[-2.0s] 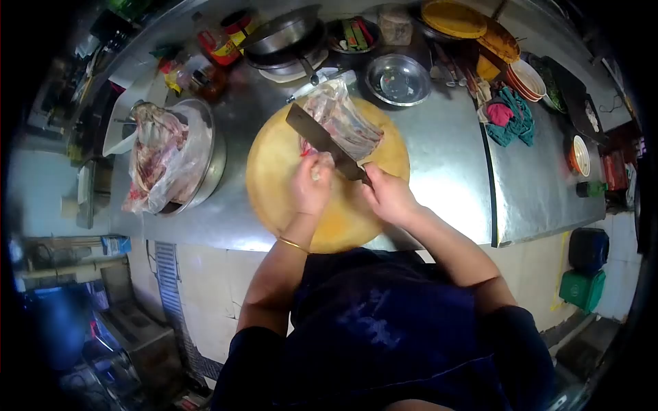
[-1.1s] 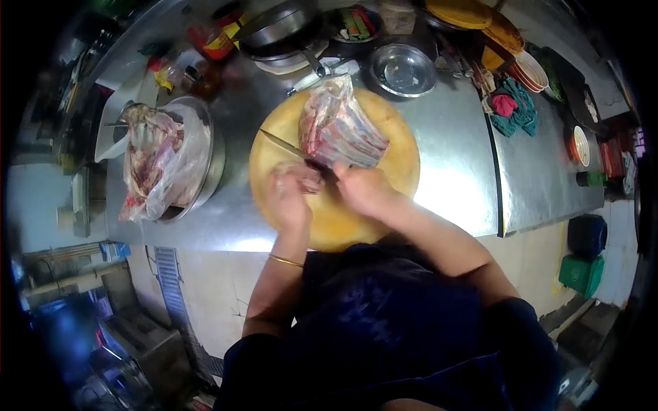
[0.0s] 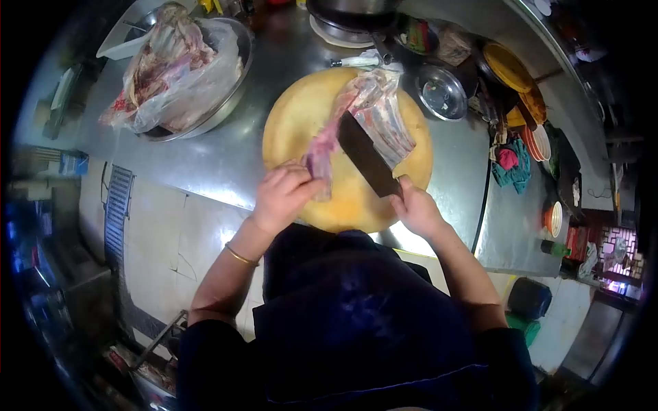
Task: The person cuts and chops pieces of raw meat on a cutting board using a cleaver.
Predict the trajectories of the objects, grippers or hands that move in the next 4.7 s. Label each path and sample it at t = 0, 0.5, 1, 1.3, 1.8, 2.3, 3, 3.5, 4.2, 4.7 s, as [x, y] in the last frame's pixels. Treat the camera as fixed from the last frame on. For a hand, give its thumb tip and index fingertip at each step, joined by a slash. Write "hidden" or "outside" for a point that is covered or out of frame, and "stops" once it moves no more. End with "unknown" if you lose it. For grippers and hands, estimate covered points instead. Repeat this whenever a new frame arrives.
cleaver: [368, 156] [367, 124] [299, 158] [326, 177] [352, 197] [393, 136] [438, 199] [435, 196] [435, 176] [419, 162]
rack of raw ribs: [377, 115] [375, 120] [372, 125] [372, 125] [372, 125] [372, 125] [372, 125] [381, 117] [383, 97] [374, 111]
narrow strip of rib meat: [320, 167] [320, 184] [306, 176] [315, 187] [297, 188] [289, 197] [203, 78] hidden hidden hidden
small piece of rib meat: hidden hidden hidden hidden [332, 178] [332, 178] [210, 65] hidden hidden hidden
left hand: [306, 189]/[321, 181] [305, 205]/[297, 192] [304, 190]/[295, 176] [306, 185]/[300, 179] [284, 182]/[276, 181] [282, 183]/[286, 183] [191, 82]/[197, 85] [381, 177]/[395, 153] [382, 119]/[378, 109] [372, 139]/[369, 129]
right hand: [395, 198]/[401, 186] [394, 210]/[406, 182] [327, 194]/[335, 174] [358, 216]/[364, 197] [390, 232]/[395, 216] [414, 206]/[421, 189] [431, 240]/[432, 234] [428, 240]/[435, 235] [435, 236]/[442, 223] [432, 232]/[441, 218]

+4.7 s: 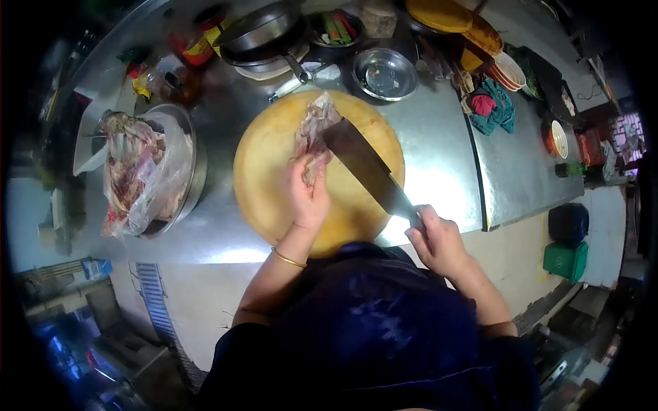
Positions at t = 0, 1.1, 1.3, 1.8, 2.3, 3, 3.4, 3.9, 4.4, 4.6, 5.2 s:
cleaver: [370, 169] [305, 148] [312, 150] [334, 143] [349, 162] [266, 89] [235, 100] [261, 123] [293, 155] [340, 179] [331, 171]
rack of raw ribs: [316, 134] [321, 128] [325, 126] [362, 143] [310, 170] [315, 175] [317, 176] [314, 184] [313, 181] [322, 172] [300, 176]
flap of fatty meat: hidden [290, 163] [269, 166] hidden hidden hidden hidden hidden hidden hidden hidden
left hand: [321, 165]/[313, 157] [291, 160]/[288, 151] [250, 156]/[252, 149] [299, 159]/[294, 149] [344, 224]/[348, 212] [297, 195]/[290, 188] [295, 196]/[289, 190] [294, 198]/[285, 190] [296, 188]/[275, 174] [308, 189]/[289, 175] [262, 226]/[265, 225]
right hand: [409, 232]/[414, 214] [344, 178]/[349, 165] [354, 181]/[359, 166] [365, 181]/[368, 167] [380, 199]/[381, 187] [310, 153]/[313, 131] [285, 138]/[289, 114] [304, 153]/[306, 131] [333, 183]/[336, 167] [381, 209]/[383, 190] [368, 204]/[367, 181]

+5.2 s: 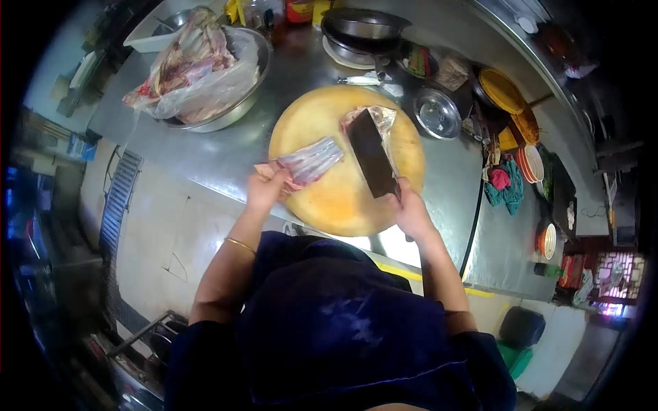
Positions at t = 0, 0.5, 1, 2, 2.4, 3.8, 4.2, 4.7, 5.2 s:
cleaver: [372, 155] [335, 143] [311, 143] [384, 34] [311, 117] [318, 156] [348, 149] [364, 166] [342, 162]
section of raw ribs: [305, 164] [308, 165] [305, 168] [300, 155] [299, 162] [304, 175] [319, 172] [321, 171] [310, 169]
left hand: [284, 171]/[288, 172] [287, 170]/[279, 167] [287, 172]/[279, 167] [278, 162]/[277, 165] [278, 170]/[277, 169] [292, 188]/[292, 177] [324, 210]/[324, 204] [325, 207]/[328, 200] [294, 192]/[301, 187]
right hand: [388, 196]/[395, 179] [361, 180]/[367, 162] [336, 176]/[342, 163] [348, 128]/[361, 107] [341, 154]/[348, 139] [347, 197]/[352, 182] [372, 198]/[376, 184] [383, 210]/[388, 196] [371, 211]/[374, 195]

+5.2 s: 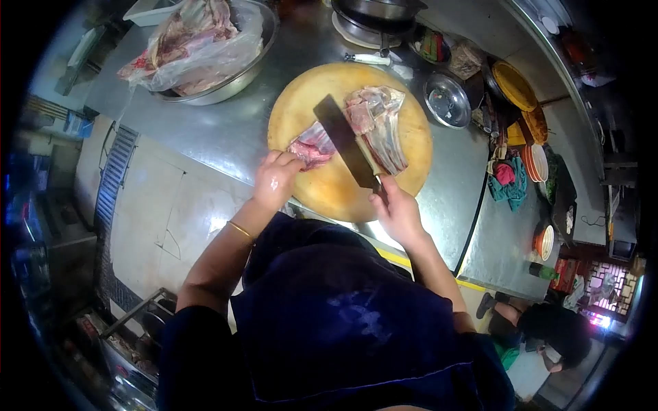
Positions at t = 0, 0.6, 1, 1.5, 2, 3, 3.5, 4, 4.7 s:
cleaver: [347, 142] [324, 151] [335, 146] [398, 60] [347, 159] [426, 186] [430, 189] [431, 185] [424, 182]
section of raw ribs: [311, 147] [315, 145] [308, 150] [312, 146] [308, 154] [341, 147] hidden hidden hidden
square chunk of rib meat: [360, 117] [360, 117] [360, 117] [360, 117] [360, 117] [360, 117] [359, 115] [238, 40] hidden
left hand: [293, 171]/[301, 166] [291, 170]/[299, 167] [291, 170]/[298, 166] [283, 175]/[292, 165] [288, 168]/[294, 163] [334, 162]/[330, 142] [365, 136]/[365, 126] [238, 46]/[231, 43] [373, 111]/[366, 83]
right hand: [374, 196]/[379, 179] [359, 197]/[361, 181] [366, 187]/[367, 175] [371, 138]/[372, 130] [377, 194]/[383, 179] [420, 229]/[423, 226] [420, 230]/[421, 226] [422, 225]/[425, 225] [417, 228]/[426, 223]

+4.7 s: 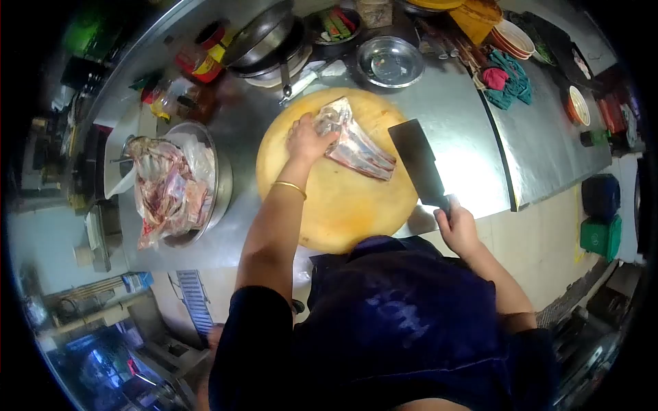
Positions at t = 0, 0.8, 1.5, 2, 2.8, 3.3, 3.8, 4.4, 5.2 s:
cleaver: [418, 163] [421, 162] [421, 165] [422, 163] [418, 163] [384, 171] [342, 172] [406, 201] [393, 202]
rack of raw ribs: [352, 140] [323, 189] [327, 179] [327, 179] [320, 174] [276, 165] [288, 176] [331, 179] [326, 182]
left hand: [332, 135]/[307, 117] [295, 195]/[290, 189] [322, 146]/[314, 131] [226, 134]/[219, 130] [363, 190]/[371, 175] [256, 172]/[245, 160] [289, 187]/[277, 179] [365, 213]/[365, 205] [359, 220]/[356, 211]
right hand: [438, 211]/[445, 198] [442, 207]/[449, 196] [439, 212]/[447, 203] [439, 211]/[447, 199] [440, 208]/[447, 199] [424, 216]/[426, 201] [399, 223]/[397, 204] [450, 248]/[450, 230] [435, 248]/[436, 233]

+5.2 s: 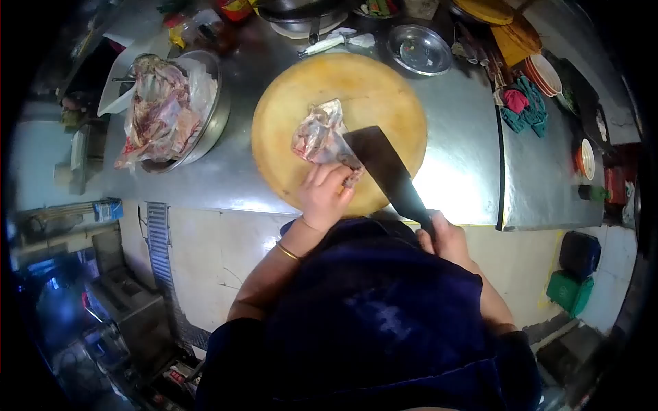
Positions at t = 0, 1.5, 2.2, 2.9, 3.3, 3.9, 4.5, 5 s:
cleaver: [389, 174] [316, 108] [320, 107] [439, 149] [431, 146] [312, 82] [223, 61] [209, 72]
rack of raw ribs: [324, 139] [291, 131] [279, 122] [315, 127] [308, 131] [316, 127] stops
left hand: [348, 182]/[349, 171] [248, 130]/[249, 119] [224, 137]/[226, 126] [264, 152]/[268, 149] [316, 151]/[307, 153] [293, 167]/[289, 160] [289, 179]/[288, 170] [293, 195]/[295, 184]
right hand: [420, 233]/[424, 218] [358, 143]/[361, 134] [353, 147]/[359, 137] [451, 198]/[455, 191] [445, 195]/[450, 189] [378, 144]/[375, 115] [286, 102]/[291, 78] [271, 104]/[271, 82]

